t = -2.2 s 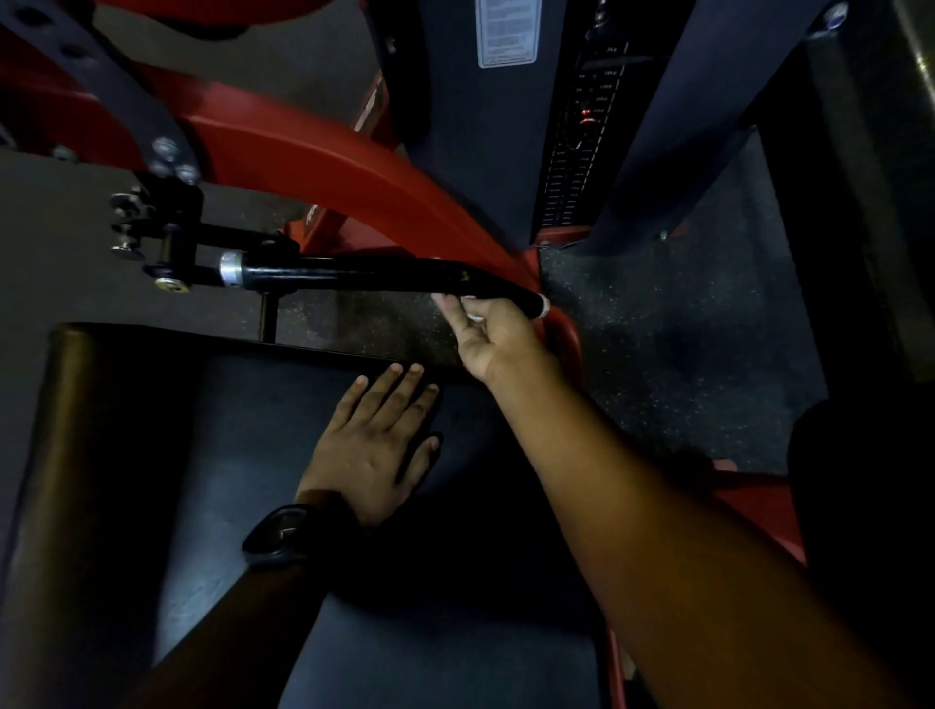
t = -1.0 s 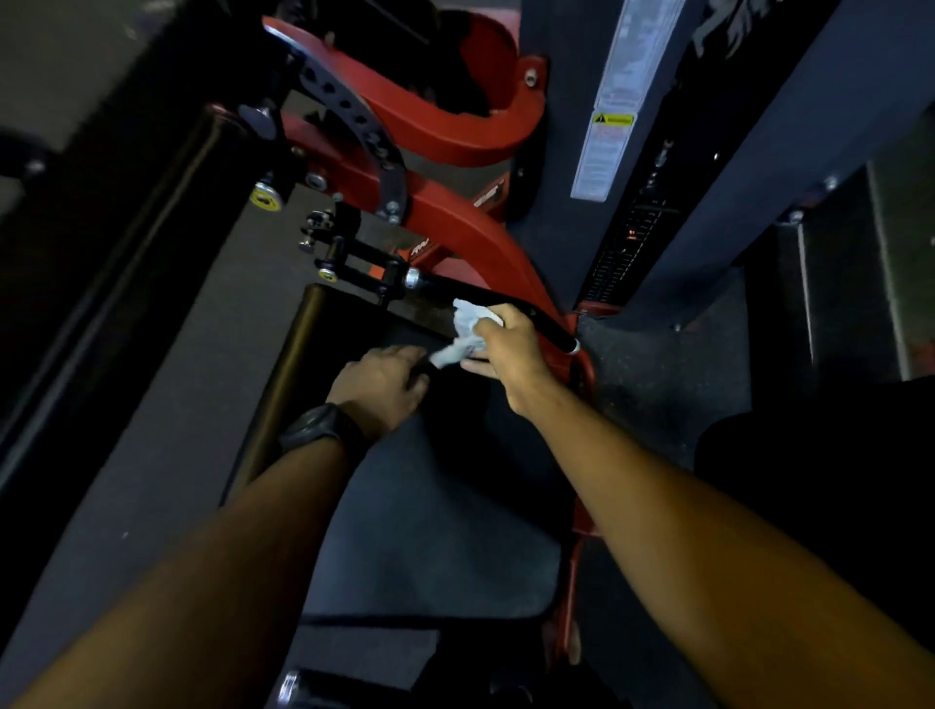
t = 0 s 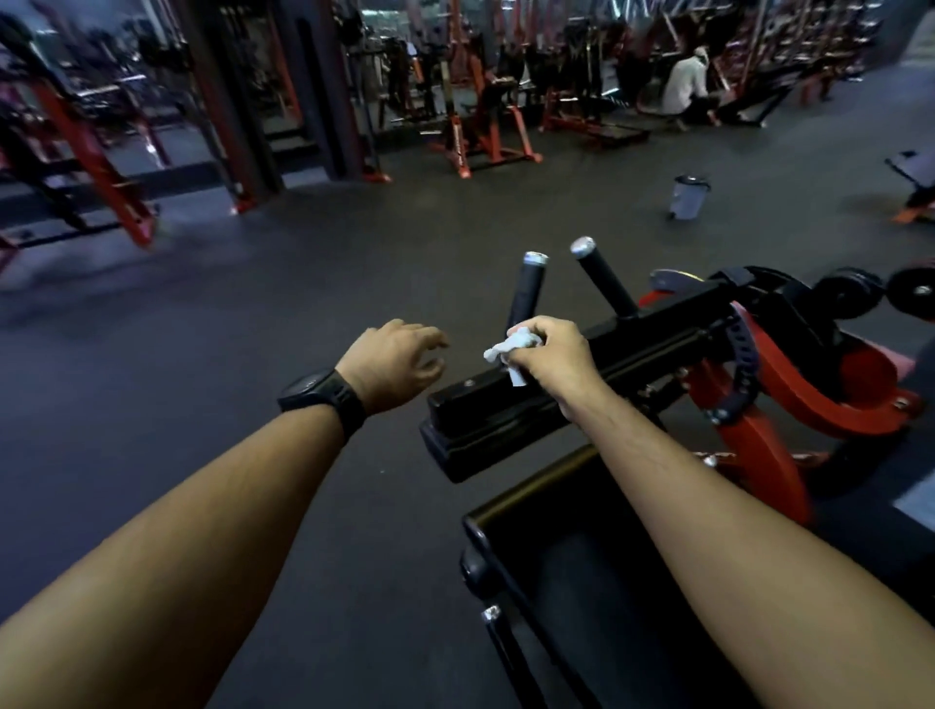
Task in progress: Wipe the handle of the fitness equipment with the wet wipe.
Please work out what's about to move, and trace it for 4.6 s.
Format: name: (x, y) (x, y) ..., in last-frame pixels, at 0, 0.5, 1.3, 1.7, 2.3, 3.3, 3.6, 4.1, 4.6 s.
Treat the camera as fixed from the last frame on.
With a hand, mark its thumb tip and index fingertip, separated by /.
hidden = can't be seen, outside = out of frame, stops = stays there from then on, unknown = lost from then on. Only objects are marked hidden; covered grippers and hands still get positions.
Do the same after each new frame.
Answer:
white wet wipe: (513, 349) (422, 313) (459, 255) (495, 270) (511, 281) (515, 317) (509, 335) (502, 359) (506, 314)
left hand: (436, 358)/(441, 341) (369, 325)/(374, 313) (443, 241)/(459, 238) (499, 247)/(518, 252) (528, 257)/(555, 262) (538, 263)/(545, 260) stops
right hand: (503, 356)/(504, 340) (424, 312)/(431, 297) (466, 251)/(462, 248) (495, 273)/(504, 263) (502, 286)/(513, 283) (509, 321)/(519, 314) (500, 336)/(504, 336) (510, 352)/(510, 364) (520, 312)/(513, 312)

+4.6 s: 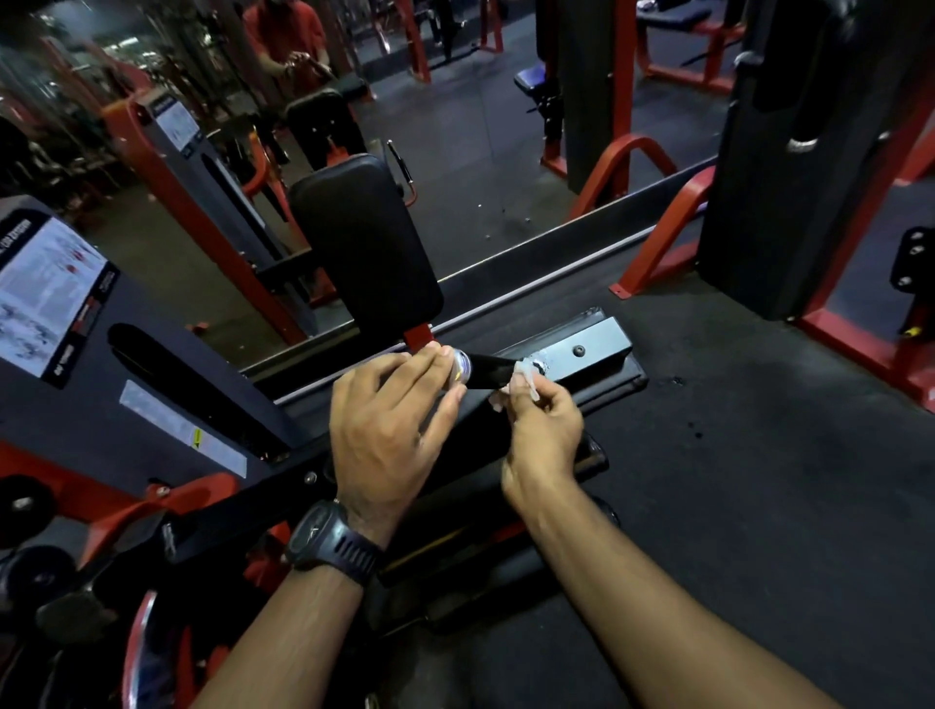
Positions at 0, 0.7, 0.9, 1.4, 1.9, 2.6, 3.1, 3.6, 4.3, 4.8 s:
white wet wipe: (523, 380) (456, 346) (488, 351) (482, 348) (503, 416) (487, 396) (495, 336) (484, 353) (513, 355) (399, 432)
left hand: (449, 379)/(442, 353) (448, 391)/(438, 361) (452, 388)/(442, 363) (453, 384)/(441, 363) (449, 385)/(444, 361) (443, 381)/(445, 358) (443, 378)/(442, 356) (445, 379)/(442, 357) (439, 388)/(441, 357) (321, 485)/(324, 446)
right hand: (502, 384)/(511, 374) (487, 351)/(449, 344) (502, 347)/(468, 350) (502, 350)/(479, 347) (496, 410)/(499, 402) (463, 401)/(468, 384) (501, 344)/(493, 329) (513, 362)/(478, 363) (522, 367)/(509, 354) (416, 442)/(397, 426)

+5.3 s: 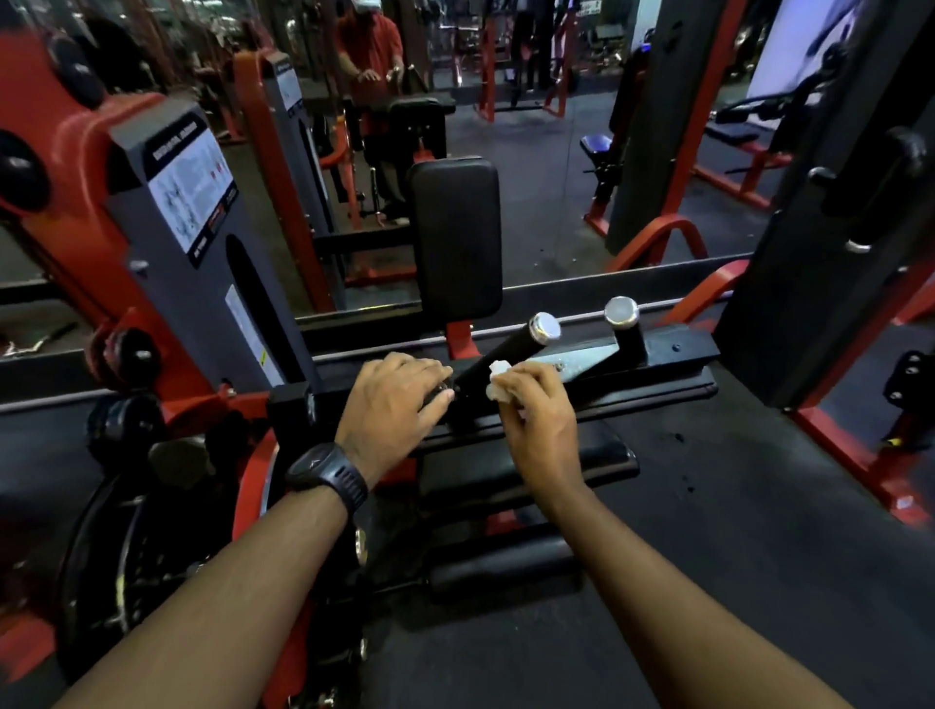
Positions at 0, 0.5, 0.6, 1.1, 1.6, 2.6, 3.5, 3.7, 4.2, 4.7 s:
white wet wipe: (500, 380) (466, 366) (469, 363) (479, 356) (494, 338) (502, 385) hidden hidden hidden (534, 373)
left hand: (446, 393)/(444, 376) (425, 398)/(430, 382) (422, 404)/(430, 388) (430, 407)/(441, 387) (434, 406)/(444, 383) (432, 408)/(441, 385) (439, 395)/(448, 373) (443, 391)/(452, 373) (444, 399)/(449, 383) (446, 399)/(452, 379)
right hand: (505, 396)/(499, 379) (469, 404)/(463, 375) (469, 405)/(466, 372) (469, 388)/(479, 373) (496, 371)/(495, 340) (494, 387)/(503, 385) (469, 364)/(473, 357) (477, 347)/(483, 344) (494, 335)/(500, 334) (533, 373)/(536, 356)

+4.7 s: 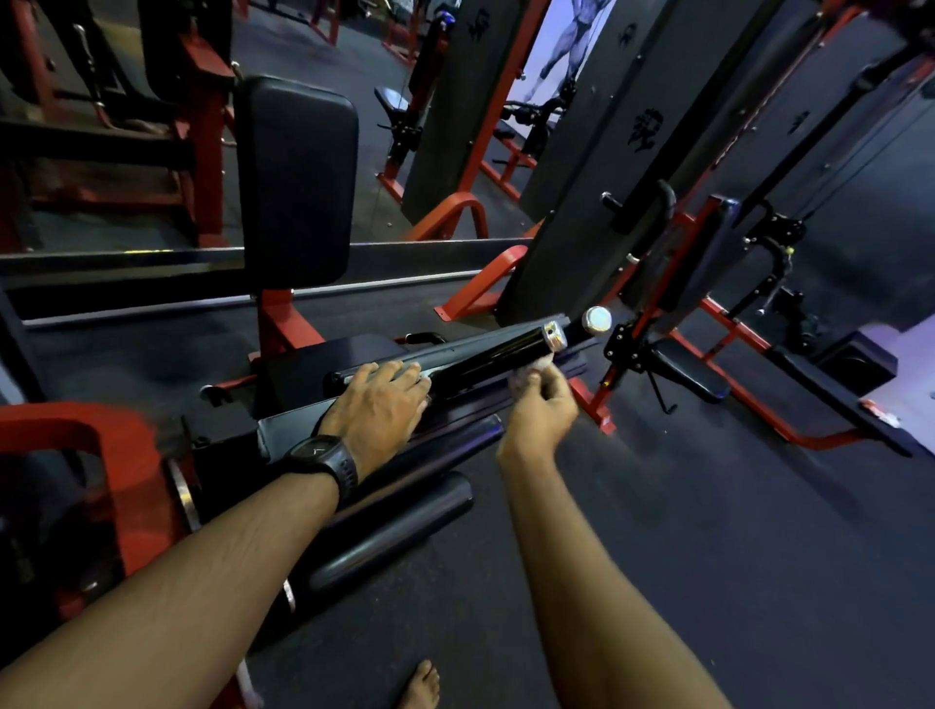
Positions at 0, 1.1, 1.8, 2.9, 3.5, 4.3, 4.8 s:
white wet wipe: (529, 373) (477, 391) (450, 369) (504, 388) (420, 482) hidden hidden
left hand: (418, 402)/(418, 379) (399, 408)/(409, 383) (400, 410)/(406, 384) (409, 403)/(415, 392) (355, 549)/(344, 508) unknown
right hand: (528, 373)/(528, 357) (464, 393)/(472, 383) (460, 396)/(452, 368) (526, 406)/(509, 386) (439, 483)/(422, 483) unknown

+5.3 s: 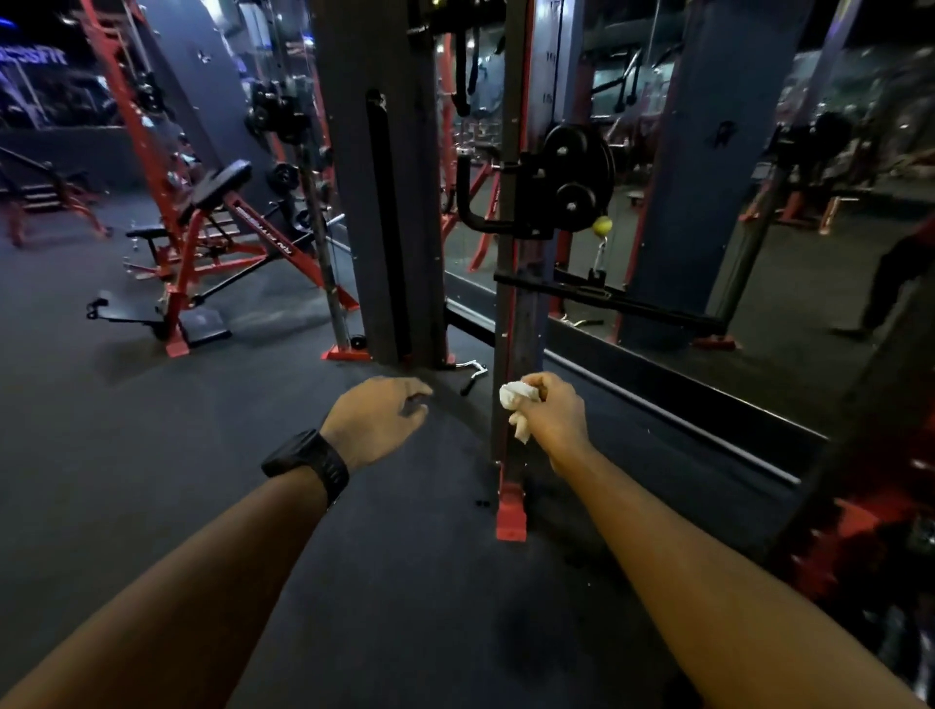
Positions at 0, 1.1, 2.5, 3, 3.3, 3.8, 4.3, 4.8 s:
white wet wipe: (517, 403) (508, 270) (513, 277) (528, 277) (547, 280) (560, 285) (567, 290) (557, 291)
left hand: (424, 404)/(431, 389) (487, 272)/(492, 262) (492, 286)/(501, 282) stops
right hand: (511, 400)/(518, 391) (508, 273)/(512, 267) (508, 288)/(514, 280) (523, 287)/(533, 275) (535, 293)/(544, 282) (551, 300)/(557, 287) (559, 292)/(567, 291) (547, 293)/(550, 294)

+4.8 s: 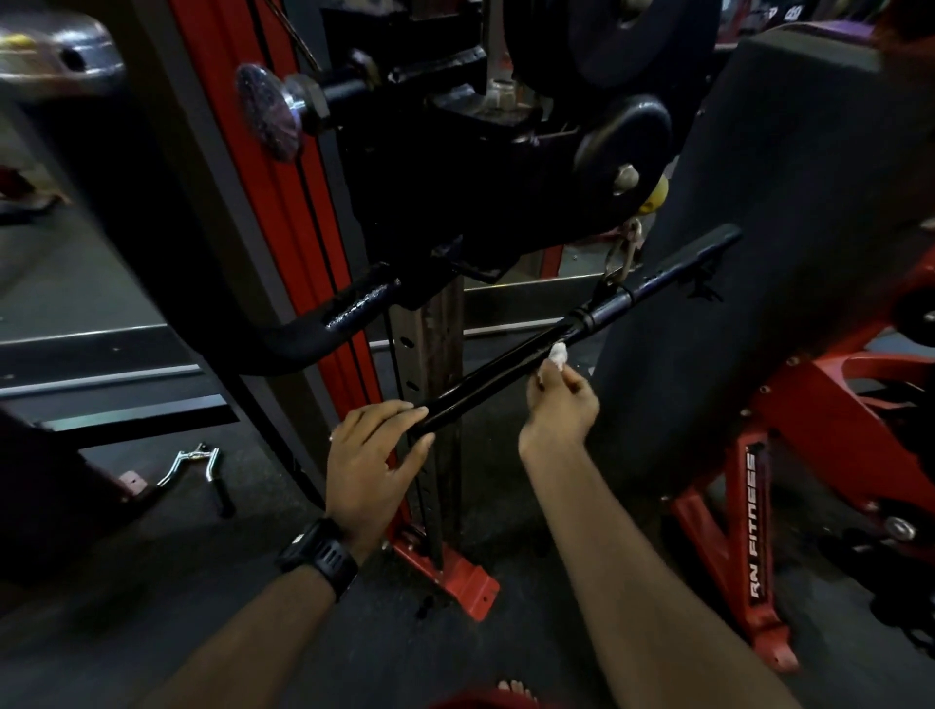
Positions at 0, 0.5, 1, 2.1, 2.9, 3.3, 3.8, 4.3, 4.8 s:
white wet wipe: (558, 355) (487, 392) (423, 405) hidden (543, 349) (504, 389) (538, 382) (484, 410) (482, 378)
black straight cable bar: (587, 320) (582, 318) (588, 322) (619, 330) (605, 338) (593, 325) stops
right hand: (539, 370)/(543, 366) (467, 399)/(464, 408) (431, 412)/(412, 406) (570, 356)/(556, 337) (534, 375)/(533, 344) (513, 397)/(522, 383) (520, 388)/(528, 375) (462, 418)/(464, 408) (479, 395)/(479, 375)

